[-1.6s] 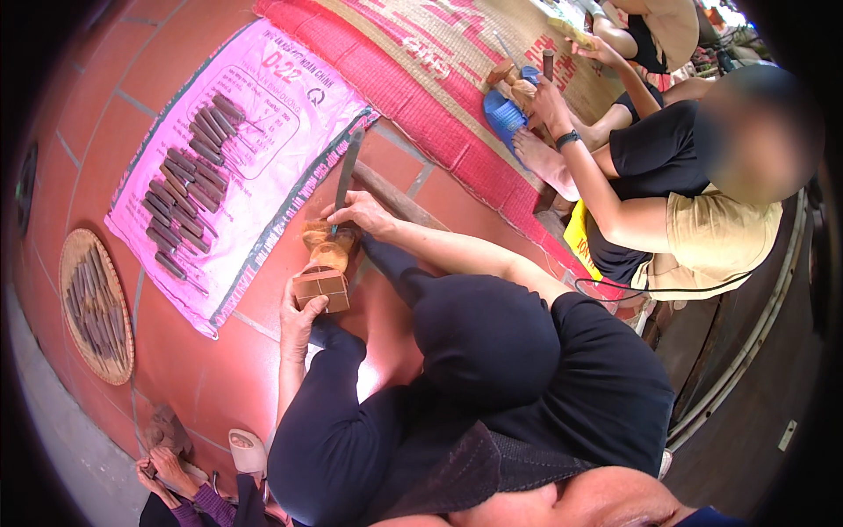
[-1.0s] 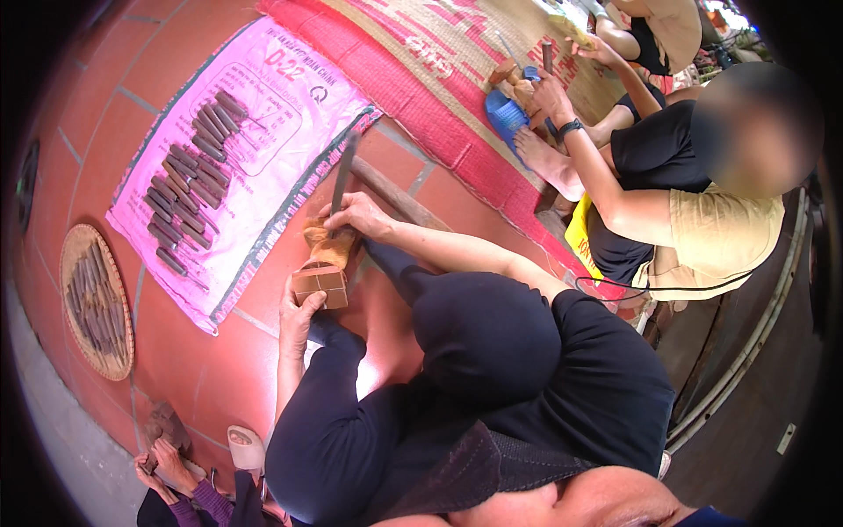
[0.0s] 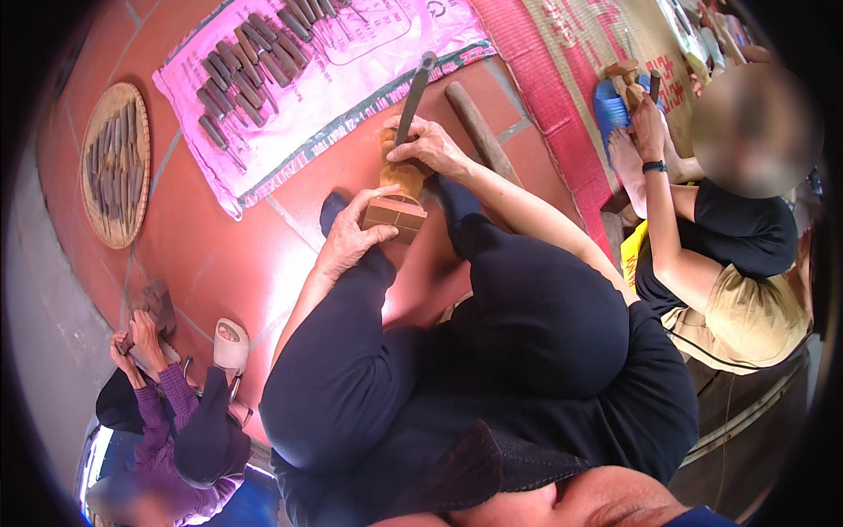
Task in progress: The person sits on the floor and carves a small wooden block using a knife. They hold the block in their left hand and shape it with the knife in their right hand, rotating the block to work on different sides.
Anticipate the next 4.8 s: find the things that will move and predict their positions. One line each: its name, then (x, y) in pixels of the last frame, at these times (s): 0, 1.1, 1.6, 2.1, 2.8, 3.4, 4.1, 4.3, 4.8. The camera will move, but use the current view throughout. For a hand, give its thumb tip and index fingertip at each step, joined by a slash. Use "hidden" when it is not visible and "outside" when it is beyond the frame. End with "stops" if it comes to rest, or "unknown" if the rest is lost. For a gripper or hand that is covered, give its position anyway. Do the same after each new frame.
small carved wooden figure: (400, 184) (374, 162) (353, 142) (360, 138) (367, 154) (380, 157) (389, 156) stops
long flat metal carving knife: (412, 103) (462, 94) (429, 83) (424, 79) (448, 80) (431, 89) (437, 95) (424, 102) (436, 88)
left hand: (400, 234)/(395, 190) (341, 197)/(343, 175) (294, 168)/(300, 151) (356, 173)/(315, 116) (359, 184)/(319, 164) (382, 191)/(339, 162) (388, 196)/(349, 161) (387, 195)/(349, 165) (395, 194)/(353, 158)
right hand: (394, 149)/(390, 137) (431, 117)/(429, 113) (403, 115)/(399, 109) (396, 117)/(394, 112) (413, 115)/(413, 114) (394, 130)/(383, 115) (403, 125)/(394, 117) (396, 134)/(384, 122) (400, 127)/(396, 115)

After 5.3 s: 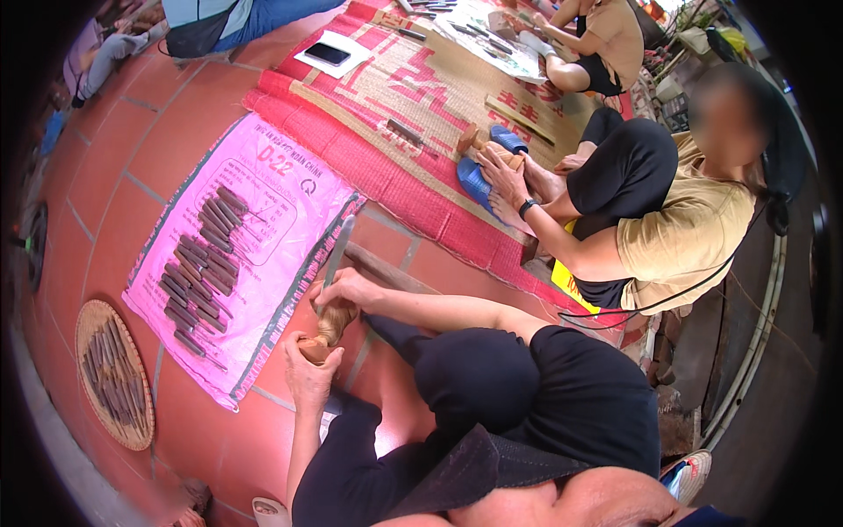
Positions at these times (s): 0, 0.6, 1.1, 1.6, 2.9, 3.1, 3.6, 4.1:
long flat metal carving knife: (336, 257) (328, 253) (328, 255) (318, 264) (350, 237) (337, 241) (356, 251) (351, 257)
right hand: (321, 302)/(317, 296) (321, 302)/(318, 297) (323, 302)/(326, 299) (326, 308)/(327, 304) (327, 287)/(324, 282) (326, 302)/(325, 297) (333, 291)/(333, 285) (336, 291)/(337, 290)

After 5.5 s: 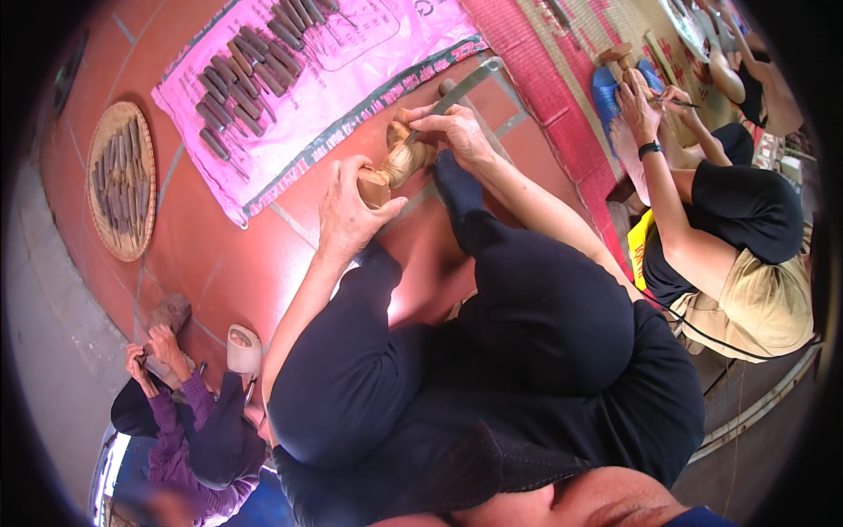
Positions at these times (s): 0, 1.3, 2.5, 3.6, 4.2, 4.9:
small carved wooden figure: (399, 161) (381, 159) stops
long flat metal carving knife: (452, 96) (432, 98) (430, 93) (426, 95) (432, 85) (427, 88)
left hand: (402, 202)/(369, 164) (383, 191)/(345, 165) (377, 186)/(340, 165) stops
right hand: (415, 128)/(407, 121) (402, 129)/(391, 114) (397, 126)/(388, 115) (394, 125)/(384, 117) (395, 119)/(386, 109) (392, 121)/(382, 110)

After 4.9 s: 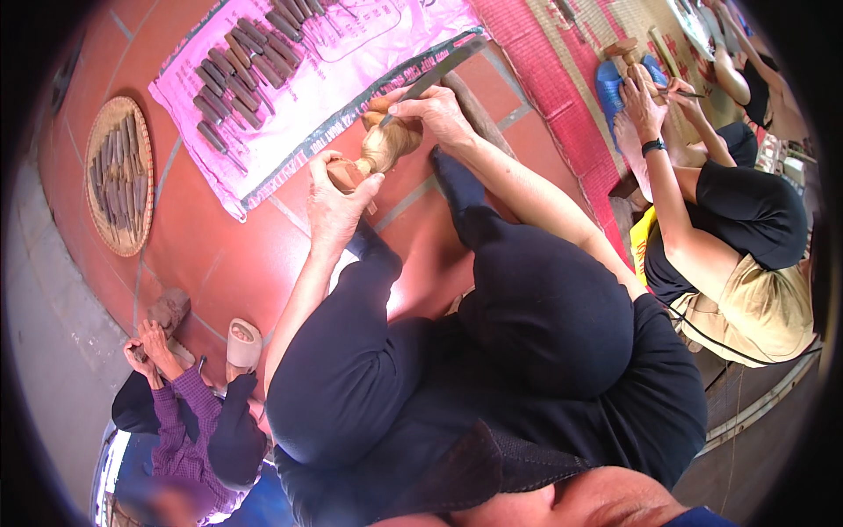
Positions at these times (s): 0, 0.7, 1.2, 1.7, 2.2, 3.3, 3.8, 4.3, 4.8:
left hand: (378, 178)/(338, 156) (379, 177)/(338, 157) (380, 176)/(340, 156) (378, 175)/(339, 156) (376, 177)/(336, 157) (380, 178)/(337, 156) (378, 177)/(338, 153) (387, 180)/(345, 156) (393, 186)/(352, 156)

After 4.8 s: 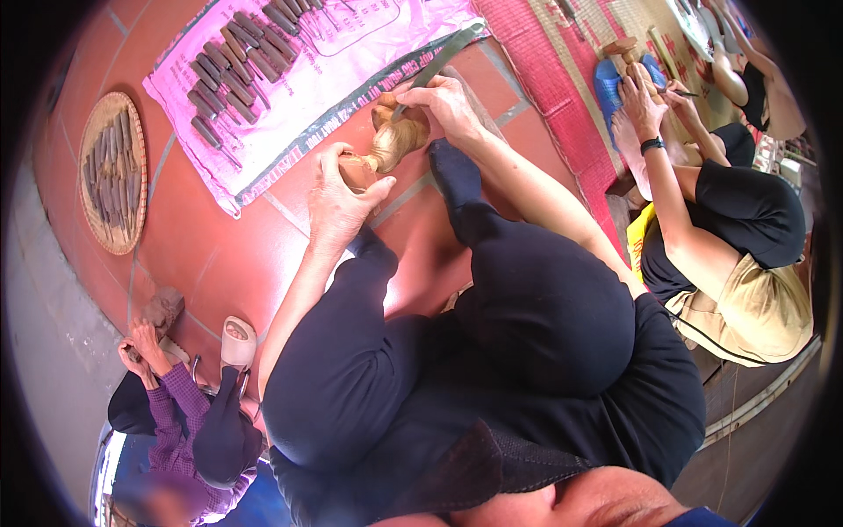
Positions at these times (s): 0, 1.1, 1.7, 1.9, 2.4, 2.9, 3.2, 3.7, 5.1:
long flat metal carving knife: (437, 66) (425, 75) (419, 86) (431, 78) (425, 81) (434, 79) (437, 79) (426, 87) (423, 82)
left hand: (390, 182)/(348, 152) (392, 181)/(349, 148) (385, 177)/(343, 150) (382, 177)/(341, 151) (377, 174)/(337, 152) (378, 176)/(338, 153) (377, 177)/(334, 148) (375, 173)/(336, 152) (390, 184)/(349, 151)
right hand: (399, 98)/(394, 95) (397, 100)/(391, 97) (394, 111)/(388, 104) (397, 110)/(389, 102) (395, 111)/(384, 99) (400, 110)/(388, 97) (405, 106)/(394, 96) (394, 115)/(382, 103) (397, 114)/(384, 107)

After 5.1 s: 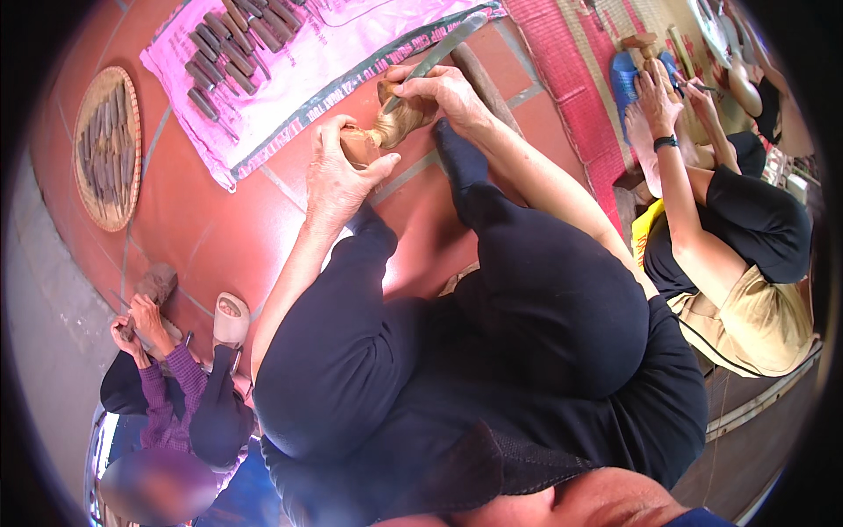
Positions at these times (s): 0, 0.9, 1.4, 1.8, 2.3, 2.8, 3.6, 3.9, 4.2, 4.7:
small carved wooden figure: (390, 124) (399, 124) (402, 127) (406, 133) (411, 147) (413, 151) (403, 128) (399, 128) (402, 128) (394, 128)
long flat metal carving knife: (435, 57) (448, 48) (444, 53) (446, 60) (481, 73) (479, 79) (480, 55) (448, 68) (462, 66) (446, 69)
left hand: (395, 160)/(352, 125) (401, 166)/(363, 125) (404, 172)/(370, 128) (408, 181)/(381, 131) (405, 206)/(396, 154) (406, 212)/(401, 161) (403, 182)/(370, 136) (405, 177)/(369, 133) stops
right hand: (405, 88)/(392, 81) (414, 75)/(407, 69) (410, 85)/(403, 76) (416, 90)/(407, 83) (453, 96)/(439, 89) (451, 103)/(437, 94) (440, 83)/(436, 71) (414, 99)/(405, 85) (424, 91)/(415, 81) (412, 101)/(404, 85)

